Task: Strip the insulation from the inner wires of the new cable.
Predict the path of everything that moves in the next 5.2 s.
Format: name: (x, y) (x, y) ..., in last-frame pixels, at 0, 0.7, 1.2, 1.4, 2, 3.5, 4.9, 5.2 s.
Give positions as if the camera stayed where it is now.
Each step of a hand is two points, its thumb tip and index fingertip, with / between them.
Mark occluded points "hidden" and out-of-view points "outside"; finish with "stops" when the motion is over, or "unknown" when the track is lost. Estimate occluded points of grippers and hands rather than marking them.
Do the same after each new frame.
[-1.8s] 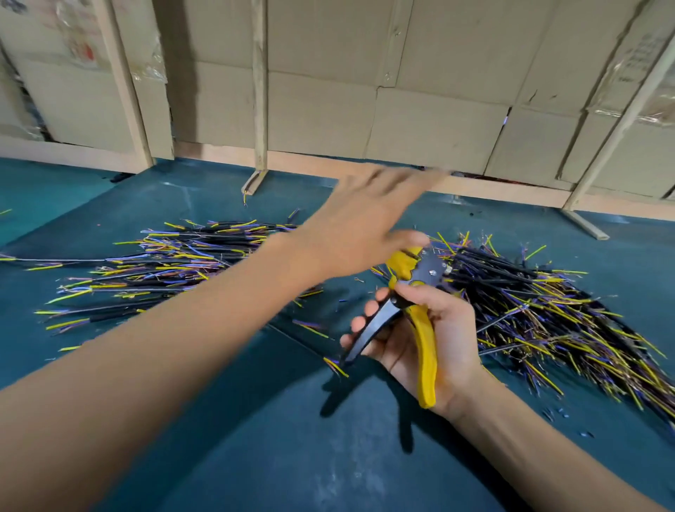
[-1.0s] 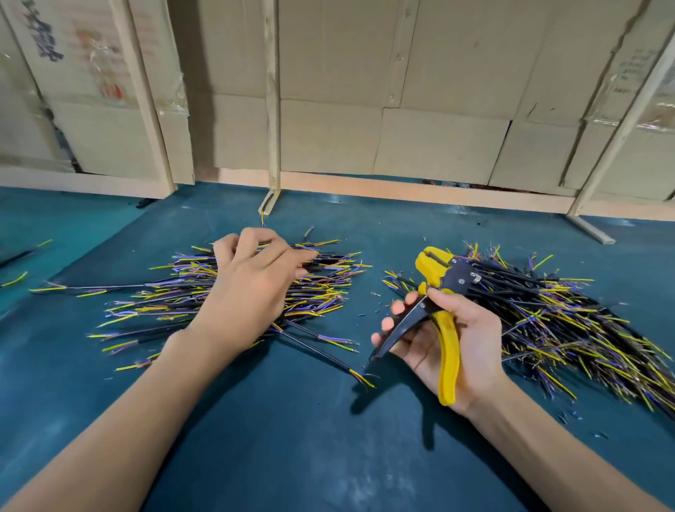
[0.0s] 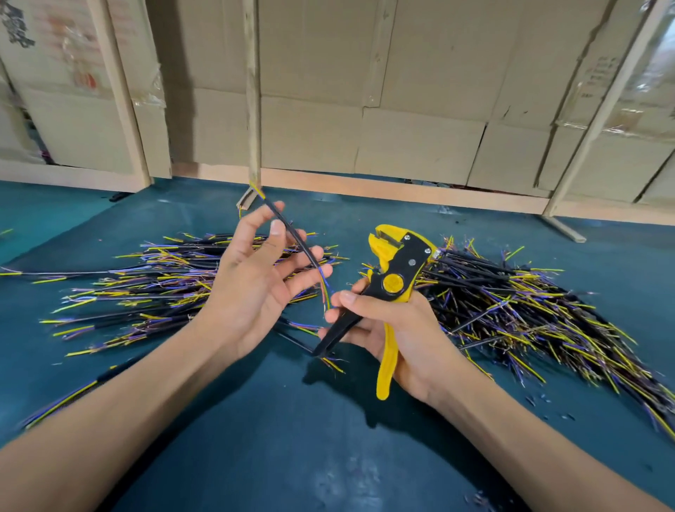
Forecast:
yellow and black wire stripper: (387, 298) (369, 304) (391, 297) (393, 296) (398, 292) (373, 315) stops
short black cable with colored wires: (293, 236) (257, 263) (286, 252) (290, 242) (289, 240) (273, 213) stops
left hand: (285, 225)/(292, 206) (289, 242)/(304, 234) (312, 308)/(335, 264) (330, 279)/(338, 266) (330, 281)/(337, 267) (322, 258)/(332, 246) (318, 256)/(340, 251) (320, 255)/(341, 254)
right hand: (336, 303)/(345, 295) (318, 323)/(328, 310) (342, 295)/(354, 290) (345, 293)/(357, 287) (351, 288)/(363, 285) (332, 320)/(327, 338) (339, 329)/(335, 344) (340, 328)/(336, 344)

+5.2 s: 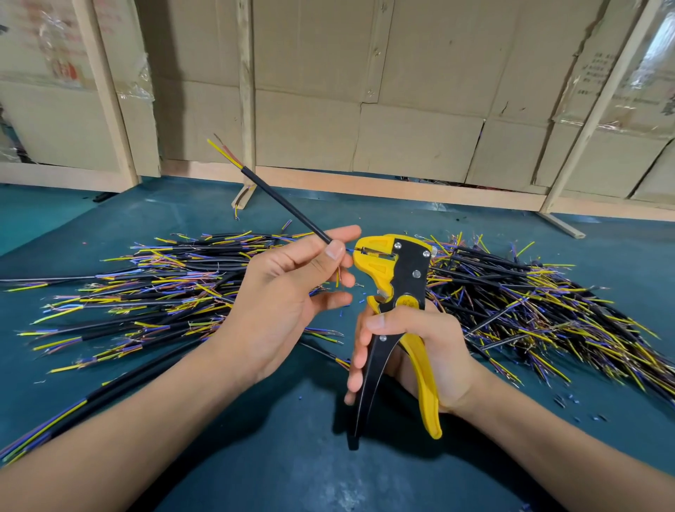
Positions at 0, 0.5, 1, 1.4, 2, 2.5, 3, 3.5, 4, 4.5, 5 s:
yellow and black wire stripper: (401, 319) (398, 317) (401, 314) (393, 317) (393, 320) (392, 320) (391, 319) (390, 320) (393, 322) (398, 322) (413, 299)
short black cable with colored wires: (288, 206) (289, 204) (291, 197) (277, 217) (269, 251) (263, 250) (246, 244) (260, 247) (269, 259) (277, 262) (240, 235)
left hand: (337, 252)/(359, 251) (339, 249)/(360, 241) (336, 245)/(353, 248) (326, 237)/(336, 222) (332, 239)/(326, 223) (328, 237)/(324, 226) (319, 231)/(306, 222) (335, 234)/(329, 230) (353, 243)/(339, 237) (342, 247)/(343, 241) (297, 215)/(312, 239)
right hand: (363, 332)/(358, 349) (361, 332)/(357, 349) (362, 331)/(363, 345) (349, 319)/(343, 343) (349, 323)/(341, 342) (349, 322)/(339, 341) (347, 322)/(339, 340) (347, 324)/(339, 341) (348, 325)/(340, 339) (358, 330)/(351, 347) (381, 275)/(366, 302)

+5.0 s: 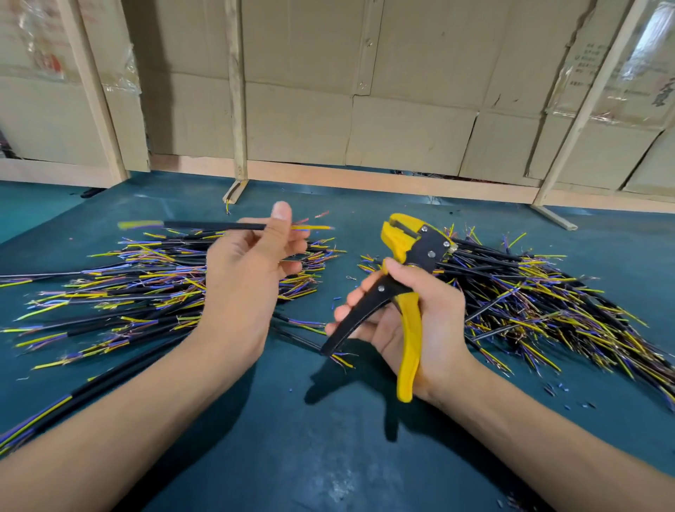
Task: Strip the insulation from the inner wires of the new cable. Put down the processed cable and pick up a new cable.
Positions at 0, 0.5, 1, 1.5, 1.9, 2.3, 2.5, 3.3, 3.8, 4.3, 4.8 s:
yellow and black wire stripper: (403, 289) (405, 291) (406, 287) (406, 288) (404, 288) (409, 286) (408, 289) (416, 287) (416, 286) (408, 289) (398, 298)
short black cable with colored wires: hidden hidden hidden (229, 251) (271, 253) (285, 278) (296, 278) (307, 278) (310, 283) (292, 266) (286, 245)
left hand: (285, 205)/(301, 230) (417, 181)/(401, 139) (273, 282)/(283, 260) (257, 254)/(256, 260) (327, 245)/(336, 228) (336, 274)/(351, 241) (346, 285)/(362, 259) (359, 267)/(361, 264) (361, 285)/(360, 278) (351, 253)/(337, 254) (330, 237)/(327, 233)
right hand: (370, 266)/(356, 293) (376, 270)/(366, 293) (376, 267)/(364, 289) (379, 270)/(363, 289) (358, 279)/(353, 279) (356, 280)/(359, 271) (358, 278)/(357, 280) (366, 271)/(359, 275) (365, 273)/(360, 277) (370, 273)/(357, 287) (360, 295)/(348, 315)

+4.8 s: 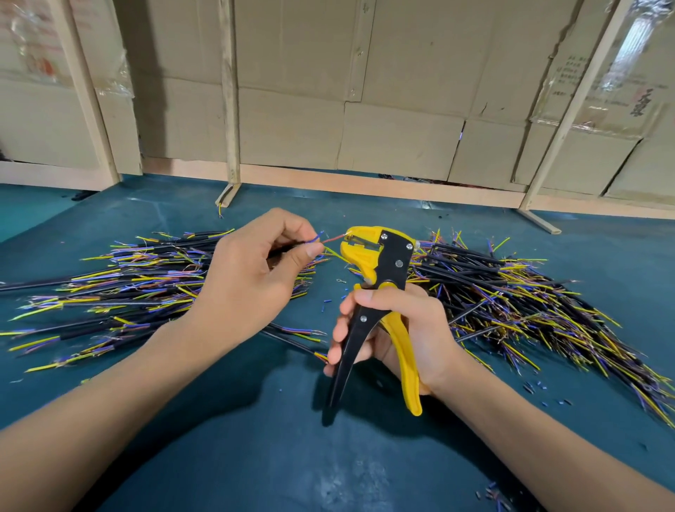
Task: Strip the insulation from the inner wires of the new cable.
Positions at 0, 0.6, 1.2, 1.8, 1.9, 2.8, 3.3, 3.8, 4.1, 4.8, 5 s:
yellow and black wire stripper: (383, 302) (378, 310) (382, 310) (384, 311) (386, 311) (381, 311) (380, 309) (382, 311) (385, 311) (396, 295) (401, 292)
short black cable with colored wires: (276, 251) (282, 250) (286, 250) (289, 248) (288, 246) (265, 230) (274, 238) (292, 251) (294, 253) (370, 194) hidden
left hand: (318, 243)/(316, 239) (307, 244)/(309, 241) (310, 245)/(311, 243) (310, 243)/(314, 240) (308, 246)/(312, 240) (278, 223)/(298, 210) (298, 217)/(305, 207) (308, 235)/(319, 224) (311, 238)/(322, 227) (397, 192)/(407, 178) (413, 219)/(437, 185)
right hand: (347, 299)/(335, 318) (342, 311)/(335, 330) (346, 316)/(341, 334) (349, 318)/(346, 337) (355, 319)/(354, 335) (343, 305)/(338, 322) (343, 305)/(338, 323) (340, 311)/(338, 325) (342, 310)/(345, 328) (377, 271)/(363, 289) (384, 267)/(372, 287)

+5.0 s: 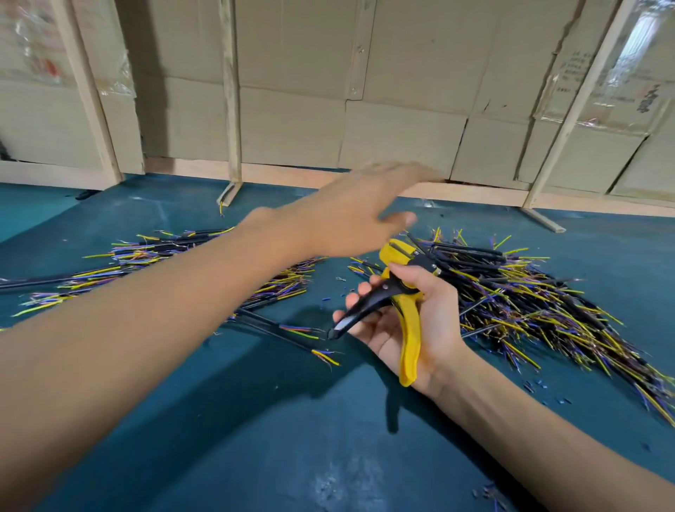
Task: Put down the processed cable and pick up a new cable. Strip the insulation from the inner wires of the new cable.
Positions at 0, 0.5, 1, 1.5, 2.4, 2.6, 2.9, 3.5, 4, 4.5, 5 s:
yellow and black wire stripper: (399, 289) (400, 288) (402, 285) (411, 280) (390, 290) (373, 282) (355, 297) (361, 302) (361, 300) (362, 300) (376, 287)
short black cable with colored wires: (262, 319) (269, 281) (295, 265) (292, 280) (257, 245) (245, 244) (243, 242) (260, 255) (256, 254) (257, 253) (243, 243)
left hand: (411, 215)/(435, 181) (296, 274)/(303, 274) (305, 263)/(324, 260) (311, 277)/(344, 283) (286, 241)/(292, 246) (280, 234)/(284, 232) (281, 225)/(284, 221) (298, 237)/(299, 231) (296, 236)/(294, 229) (297, 237)/(297, 232) (285, 234)/(285, 225)
right hand: (382, 264)/(370, 284) (385, 261)/(369, 280) (361, 272)/(356, 275) (359, 276)/(372, 266) (379, 283)/(359, 285) (352, 274)/(328, 281) (330, 293)/(303, 292) (335, 307)/(319, 322) (334, 305)/(318, 321) (334, 309)/(320, 324) (362, 281)/(332, 298)

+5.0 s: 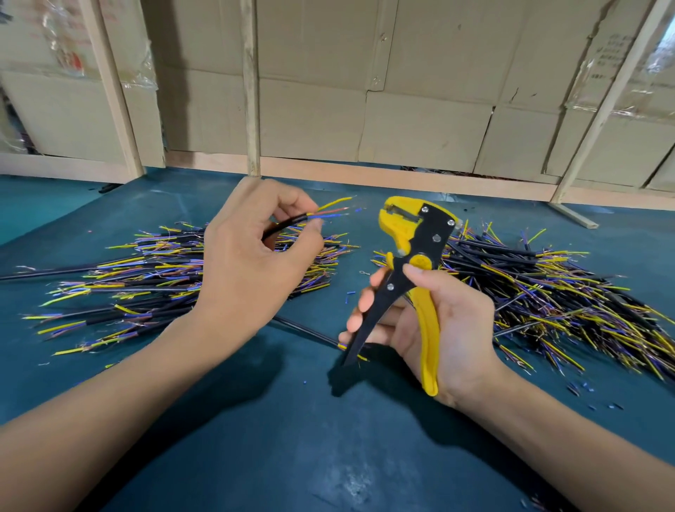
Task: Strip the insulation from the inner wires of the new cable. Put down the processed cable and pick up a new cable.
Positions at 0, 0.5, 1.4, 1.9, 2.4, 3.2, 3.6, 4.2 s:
yellow and black wire stripper: (412, 278) (400, 288) (394, 288) (393, 288) (407, 285) (420, 268) (469, 242) (422, 263)
short black cable with colored wires: (274, 228) (283, 233) (293, 231) (296, 227) (297, 227) hidden hidden hidden
short black cable with colored wires: (305, 331) (305, 331) (305, 331) (305, 331) (305, 331) (303, 327) (300, 232) (305, 210)
left hand: (314, 221)/(314, 211) (318, 216)/(315, 219) (322, 223)/(320, 221) (318, 222)/(313, 221) (301, 229)/(316, 219) (308, 339)/(322, 321) (305, 232)/(320, 229) (305, 209)/(305, 206)
right hand: (398, 270)/(364, 288) (378, 291)/(350, 300) (373, 298)/(351, 315) (371, 296)/(349, 314) (384, 296)/(369, 317) (408, 259)/(379, 267) (459, 226)/(429, 232) (370, 285)/(374, 270)

